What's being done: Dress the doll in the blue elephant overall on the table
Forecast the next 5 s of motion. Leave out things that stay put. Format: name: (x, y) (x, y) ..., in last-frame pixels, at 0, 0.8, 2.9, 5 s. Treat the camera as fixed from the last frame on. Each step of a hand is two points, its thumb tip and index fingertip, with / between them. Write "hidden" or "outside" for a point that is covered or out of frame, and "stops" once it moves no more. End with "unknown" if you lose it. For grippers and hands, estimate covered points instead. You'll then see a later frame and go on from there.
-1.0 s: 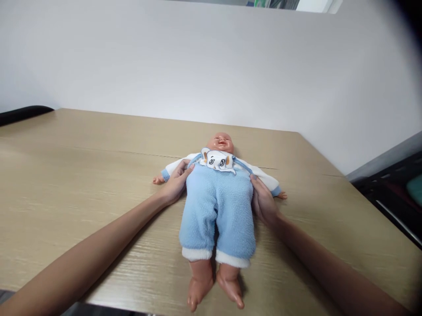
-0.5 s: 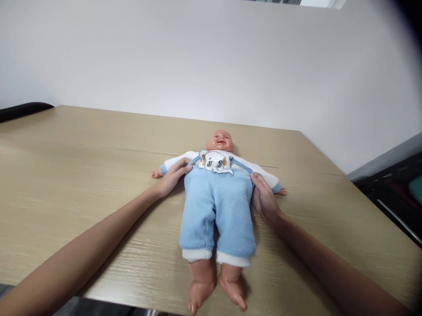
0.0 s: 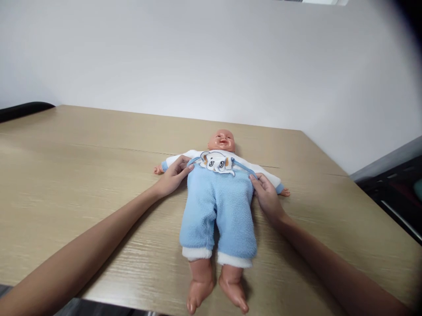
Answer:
left hand: (196, 166)/(193, 166) (194, 164)/(193, 167) (178, 158)/(181, 165) unknown
right hand: (250, 175)/(250, 182) (250, 163)/(252, 171) (190, 155)/(189, 150) (216, 151)/(222, 154)

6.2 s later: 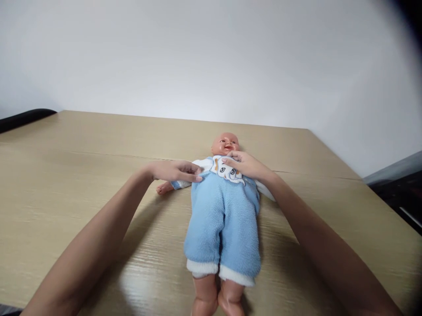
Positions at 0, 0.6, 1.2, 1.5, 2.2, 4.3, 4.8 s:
left hand: (206, 183)/(194, 182) (191, 183)/(189, 183) (252, 175)/(251, 168) (255, 174)/(254, 171) (263, 179)/(264, 175) (239, 158)/(240, 157) (238, 157)/(238, 154)
right hand: (220, 160)/(226, 165) (230, 164)/(236, 170) (275, 199)/(278, 185) (284, 201)/(287, 185) (256, 176)/(259, 164) unknown

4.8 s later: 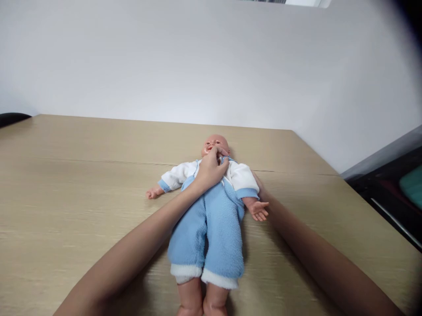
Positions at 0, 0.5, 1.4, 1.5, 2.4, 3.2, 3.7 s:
left hand: (225, 159)/(225, 156) (229, 163)/(229, 162) (230, 162)/(227, 162) (230, 162)/(227, 162) (245, 186)/(237, 184) (245, 181)/(247, 175) (245, 186)/(251, 173)

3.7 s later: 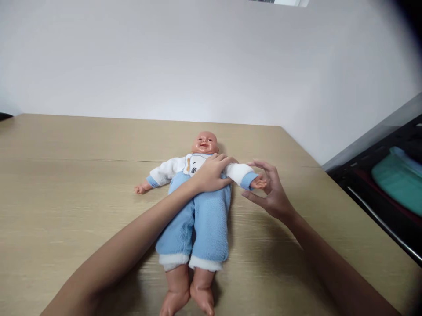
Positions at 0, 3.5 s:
blue fleece elephant overall: (196, 204) (138, 192)
right hand: (242, 193)/(253, 164) (180, 190)/(183, 184)

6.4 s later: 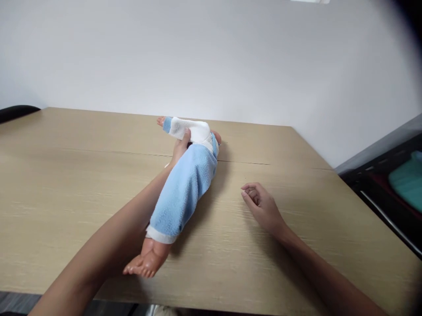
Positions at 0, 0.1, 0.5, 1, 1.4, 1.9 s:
baby doll in white shirt: hidden (194, 173) (209, 180) (215, 184) stops
blue fleece elephant overall: hidden (189, 190) (206, 197) (212, 200) stops
right hand: (243, 191)/(244, 190) (242, 191)/(242, 190) (262, 174)/(247, 171) (270, 170)/(252, 168) (264, 175)/(255, 171) (256, 180)/(254, 183)

